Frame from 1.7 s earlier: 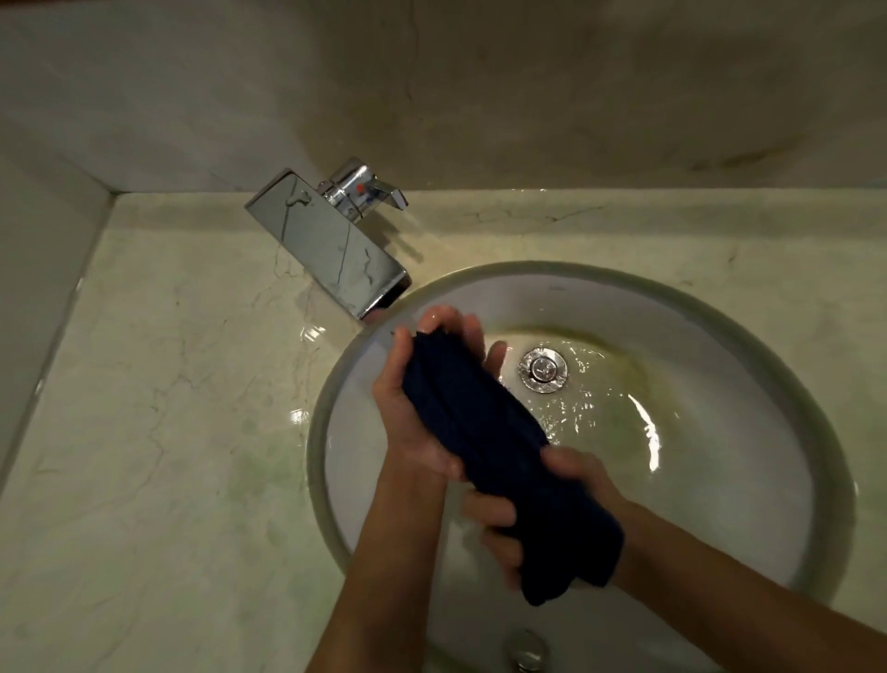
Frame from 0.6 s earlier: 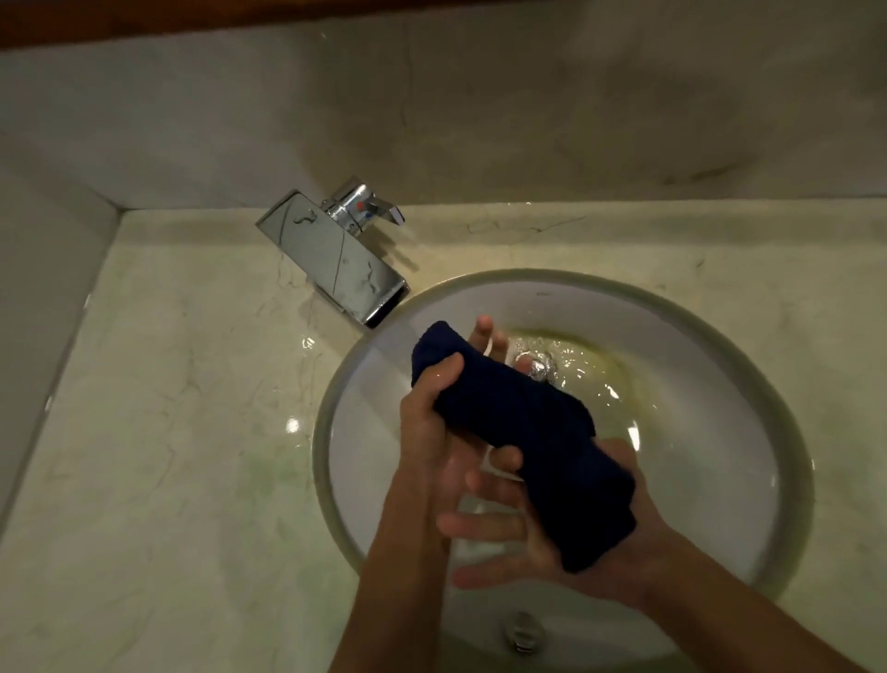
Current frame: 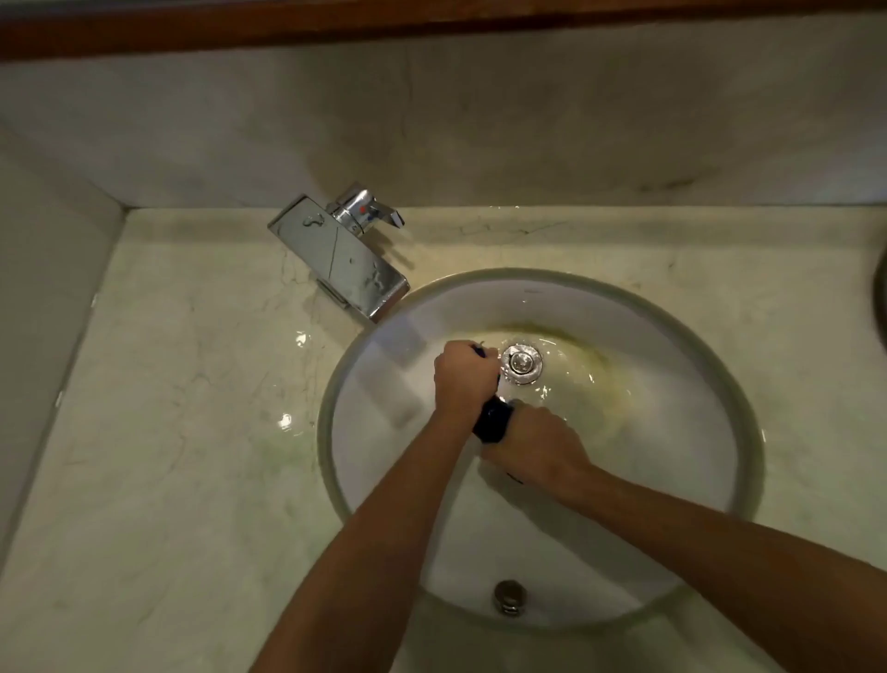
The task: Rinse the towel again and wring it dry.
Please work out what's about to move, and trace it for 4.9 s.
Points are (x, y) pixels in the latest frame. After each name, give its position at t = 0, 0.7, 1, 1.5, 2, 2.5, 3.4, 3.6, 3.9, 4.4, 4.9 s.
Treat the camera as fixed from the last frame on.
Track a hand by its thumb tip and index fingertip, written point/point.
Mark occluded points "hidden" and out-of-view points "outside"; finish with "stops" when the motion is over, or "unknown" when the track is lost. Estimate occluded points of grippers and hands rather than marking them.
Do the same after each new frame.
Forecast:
dark blue towel: (492, 420) (525, 397) (513, 409) (505, 422) (494, 458) (580, 352) (606, 392) (614, 381) (646, 375) (599, 336) (557, 377)
left hand: (494, 356)/(492, 374) (455, 342)/(495, 323) (485, 325)/(486, 304) (508, 361)/(507, 377) (488, 405)/(475, 388) (485, 391)/(474, 393) (608, 347)/(597, 353) (578, 320)/(589, 333) (620, 382)/(611, 381) (591, 362)/(584, 310) (483, 389)/(430, 350)
right hand: (485, 447)/(503, 438) (535, 414)/(502, 444) (557, 425)/(468, 462) (487, 466)/(511, 468) (497, 476)/(514, 452) (576, 393)/(619, 380) (647, 379)/(618, 374) (659, 374)/(623, 360) (685, 364)/(643, 349) (683, 357)/(751, 132) (610, 365)/(611, 337)

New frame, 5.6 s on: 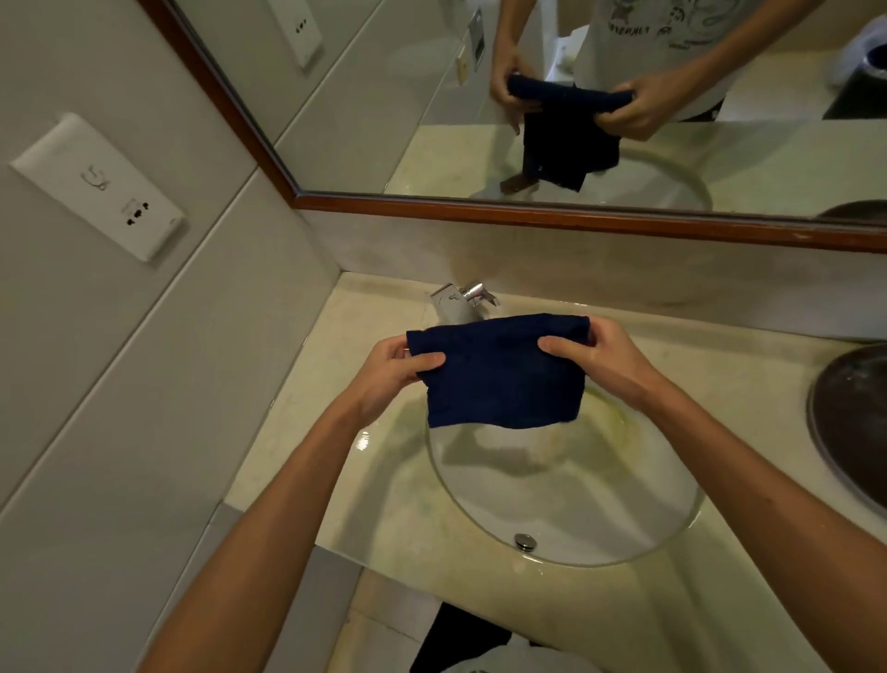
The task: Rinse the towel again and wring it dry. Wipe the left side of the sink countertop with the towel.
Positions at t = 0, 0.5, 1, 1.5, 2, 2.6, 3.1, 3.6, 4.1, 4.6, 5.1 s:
dark blue towel: (500, 372) (424, 397) (375, 390) (380, 388) (373, 390) (379, 397) (380, 400) (339, 305) (375, 310) (385, 315) (410, 321)
left hand: (444, 359)/(449, 344) (374, 374)/(379, 366) (328, 360)/(326, 349) (357, 415)/(350, 379) (335, 355)/(344, 348) (341, 397)/(335, 375) (353, 379)/(338, 377) (315, 287)/(293, 262) (371, 284)/(357, 277) (379, 289)/(366, 278) (407, 296)/(397, 280)
right hand: (543, 340)/(537, 332) (463, 366)/(459, 358) (404, 355)/(425, 336) (400, 422)/(404, 397) (405, 388)/(408, 369) (415, 389)/(427, 369) (413, 365)/(421, 362) (365, 277)/(388, 260) (435, 299)/(439, 289) stops

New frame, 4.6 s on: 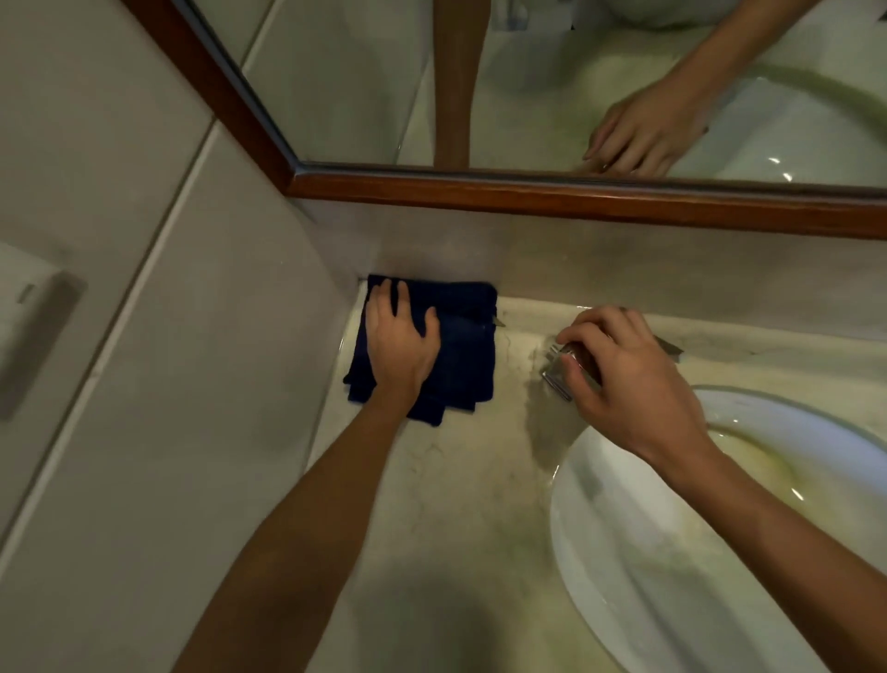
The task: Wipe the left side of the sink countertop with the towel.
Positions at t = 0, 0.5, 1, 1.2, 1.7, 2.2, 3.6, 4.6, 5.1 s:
dark blue towel: (437, 347) (483, 359) (412, 347) (407, 351) (362, 534) (341, 652) (482, 522) (485, 351) (412, 340)
left hand: (428, 310)/(400, 290) (477, 322)/(453, 294) (415, 313)/(391, 286) (417, 322)/(389, 289) (370, 501)/(337, 456) (354, 615)/(310, 566) (490, 484)/(447, 443) (527, 327)/(530, 300) (432, 311)/(429, 287)

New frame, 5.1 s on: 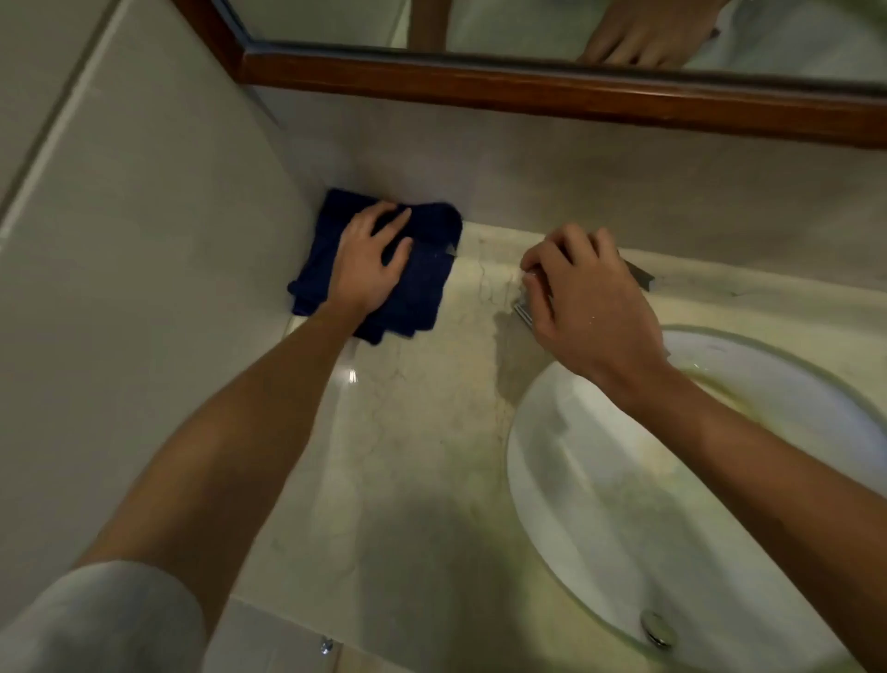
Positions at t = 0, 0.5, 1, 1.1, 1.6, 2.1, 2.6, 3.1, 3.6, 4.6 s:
dark blue towel: (384, 266) (434, 295) (483, 485) (475, 514) (390, 333) (377, 380) (544, 659) (462, 517) (440, 415) (434, 390)
left hand: (405, 236)/(404, 210) (457, 268)/(449, 239) (517, 453)/(504, 412) (506, 476)/(492, 434) (404, 302)/(399, 273) (389, 354)/(380, 324) (552, 617)/(520, 572) (480, 478)/(464, 441) (416, 368)/(395, 329) (427, 442)/(431, 417)

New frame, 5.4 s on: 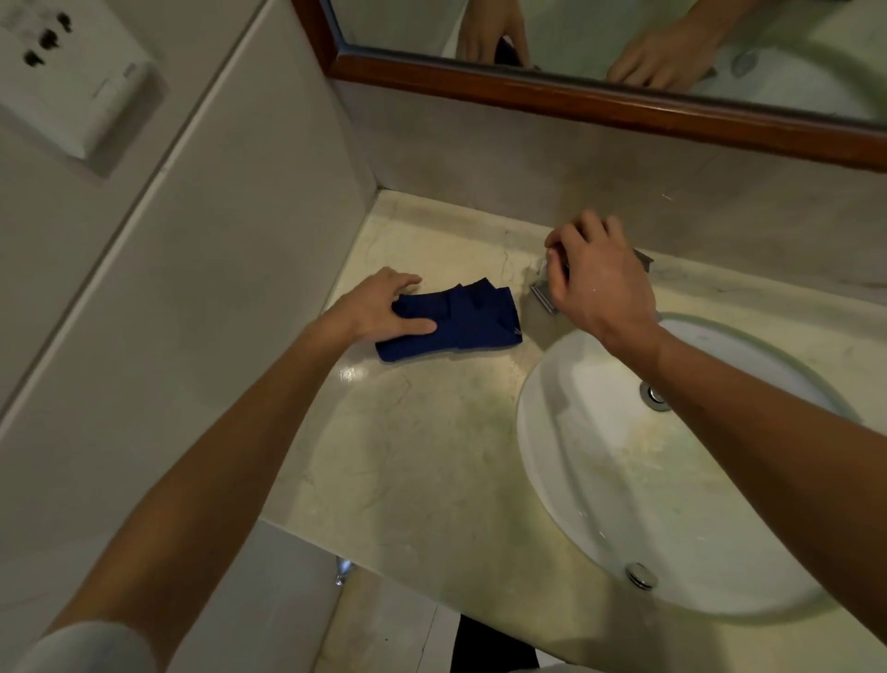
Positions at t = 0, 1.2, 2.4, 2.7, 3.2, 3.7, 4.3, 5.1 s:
dark blue towel: (452, 321) (463, 311) (568, 227) (553, 235) (558, 235) (625, 251) (666, 270) (705, 286)
left hand: (436, 325)/(420, 280) (469, 263)/(470, 250) (565, 248)/(556, 261) (506, 256)/(514, 235) (530, 350)/(520, 319) (535, 350)/(520, 318) stops
right hand: (553, 249)/(558, 244) (555, 248)/(559, 243) (555, 249)/(559, 249) (568, 232)/(561, 217) (596, 272)/(608, 234) (629, 288)/(642, 241) (643, 288)/(637, 249) (675, 294)/(670, 257)

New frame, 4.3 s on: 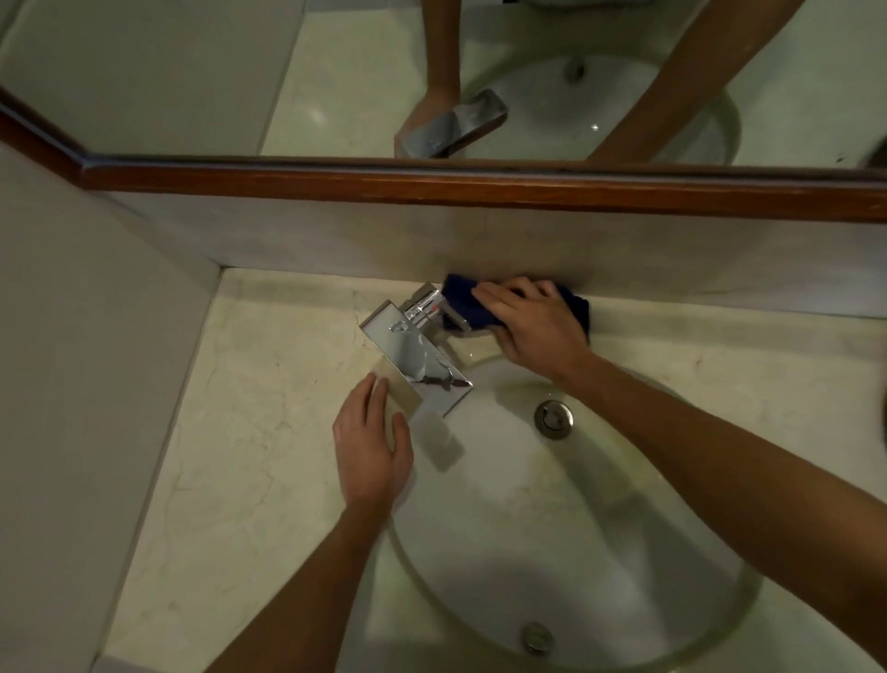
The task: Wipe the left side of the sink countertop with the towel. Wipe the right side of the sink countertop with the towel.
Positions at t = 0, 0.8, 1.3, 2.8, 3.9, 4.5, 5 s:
dark blue towel: (516, 307) (554, 318) (505, 333) (745, 340) (684, 493) (660, 607) (627, 590)
left hand: (396, 414)/(379, 381) (404, 416)/(381, 383) (401, 414)/(381, 382) (405, 416)/(382, 382) (678, 512)/(673, 487) (568, 492)/(620, 460) (503, 474)/(574, 447)
right hand: (497, 328)/(483, 291) (528, 331)/(516, 293) (483, 355)/(461, 328) (711, 345)/(703, 308) (673, 523)/(694, 456) (696, 540)/(700, 620) (717, 488)/(660, 511)

